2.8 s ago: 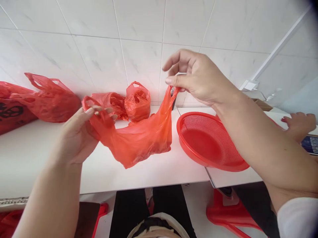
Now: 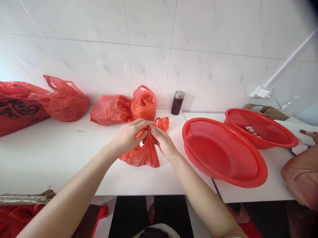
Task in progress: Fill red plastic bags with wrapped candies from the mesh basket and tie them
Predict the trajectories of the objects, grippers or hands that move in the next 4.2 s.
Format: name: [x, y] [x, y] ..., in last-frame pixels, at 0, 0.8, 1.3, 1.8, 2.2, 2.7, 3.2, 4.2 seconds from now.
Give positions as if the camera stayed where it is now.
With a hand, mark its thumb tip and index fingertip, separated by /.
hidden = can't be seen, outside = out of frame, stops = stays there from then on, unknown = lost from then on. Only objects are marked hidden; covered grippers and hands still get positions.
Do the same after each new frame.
red plastic bag: [142, 151] [140, 156] [142, 159] [145, 166] [146, 164] [140, 157] [143, 163] [58, 151]
red plastic bag: [161, 124] [161, 124] [161, 124] [161, 124] [161, 124] [161, 124] [161, 124] [152, 129]
left hand: [143, 133]/[153, 128] [126, 143]/[130, 146] [133, 146]/[135, 149] [134, 156]/[136, 158] [128, 166]/[129, 173] [127, 156]/[134, 154] [137, 163]/[137, 161] [81, 146]/[64, 140]
right hand: [151, 129]/[150, 136] [148, 141]/[150, 142] [152, 144]/[153, 144] [156, 156]/[157, 161] [163, 145]/[167, 152] [152, 142]/[156, 143] [156, 148]/[157, 147] [156, 141]/[154, 137]

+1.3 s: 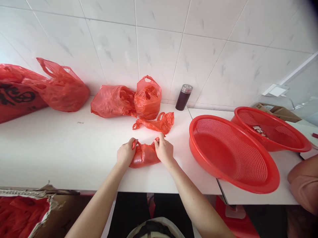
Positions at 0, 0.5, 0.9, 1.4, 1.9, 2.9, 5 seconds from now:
red plastic bag: [145, 155] [147, 163] [149, 162] [144, 156] [146, 160] [58, 145] [54, 146]
left hand: [135, 142]/[137, 144] [137, 152]/[139, 153] [131, 163]/[132, 170] [131, 154]/[138, 151] [140, 159]/[140, 158] [80, 140]/[61, 133] unknown
right hand: [156, 141]/[157, 140] [160, 154]/[161, 159] [169, 143]/[172, 150] [158, 140]/[161, 141] [160, 145]/[162, 144] [159, 138]/[158, 132] unknown

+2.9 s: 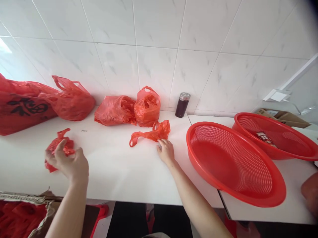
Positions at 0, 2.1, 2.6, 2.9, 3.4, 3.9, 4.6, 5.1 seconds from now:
red plastic bag: [154, 133] hidden hidden hidden [130, 165] [151, 164] [134, 165] [148, 168]
red mesh basket: [235, 163] [235, 163] [242, 136] [246, 121] stops
red mesh basket: [276, 137] hidden [245, 112] [193, 138] [207, 136] [213, 136] stops

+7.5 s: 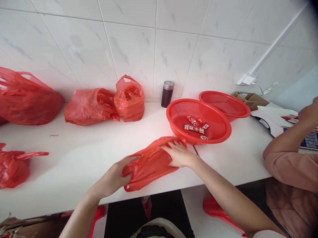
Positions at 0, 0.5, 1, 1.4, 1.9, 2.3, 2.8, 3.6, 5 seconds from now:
red plastic bag: [152, 164] [158, 166] [159, 161] [160, 157] [158, 158] [158, 158] [157, 163] stops
long dark red candy packet: [194, 129] [190, 127] [179, 129] [154, 152] stops
red polka-dot candy packet: [193, 121] hidden hidden hidden [194, 120] [195, 122] [159, 145] [159, 163] [159, 163]
left hand: [129, 174]/[140, 156] [134, 171]/[141, 150] [137, 165]/[140, 147] [139, 162]/[142, 147] [124, 170]/[119, 158] [125, 169]/[121, 157] [136, 168]/[133, 164] [136, 172]/[134, 173] [136, 171]/[134, 171]
right hand: [168, 165]/[158, 146] [192, 132]/[187, 120] [176, 137]/[170, 127] [177, 124]/[171, 120] [192, 124]/[193, 120] [196, 128]/[193, 123] [160, 152]/[157, 145] [184, 127]/[182, 122] [183, 121]/[181, 123]

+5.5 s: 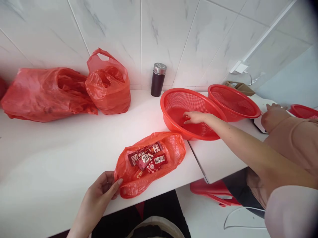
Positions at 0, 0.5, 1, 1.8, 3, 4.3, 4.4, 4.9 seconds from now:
bunch of small red candies: [187, 118] [189, 114] [193, 109] [170, 145] [162, 151] [164, 149] [163, 149] [145, 176]
left hand: [124, 178]/[120, 178] [124, 179]/[121, 178] [123, 179]/[121, 178] [122, 180]/[120, 179] [122, 180]/[120, 178] [122, 180]/[120, 178] [123, 181]/[120, 177] [135, 179]/[136, 171]
right hand: [184, 124]/[183, 118] [181, 138]/[178, 131] [190, 114]/[191, 105] [168, 156]/[166, 147] [163, 151]/[163, 148] [168, 152]/[170, 148] [167, 152]/[168, 149] [146, 174]/[144, 170]

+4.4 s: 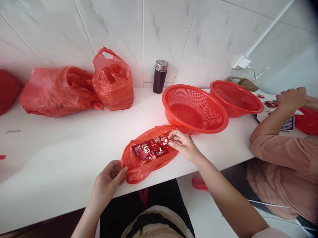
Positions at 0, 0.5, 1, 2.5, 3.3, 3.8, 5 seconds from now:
bunch of small red candies: [165, 141] [148, 163] [139, 164] [151, 159] stops
left hand: [128, 168]/[126, 166] [140, 164]/[140, 159] [132, 163]/[133, 164] [94, 177]/[127, 174] [130, 186]/[126, 192] [127, 183]/[127, 189] [116, 185]/[128, 173]
right hand: [169, 143]/[170, 140] [149, 159]/[147, 156] [139, 166]/[137, 162] [179, 142]/[176, 140] [178, 143]/[175, 141] [180, 141]/[179, 139] [177, 143]/[177, 141]

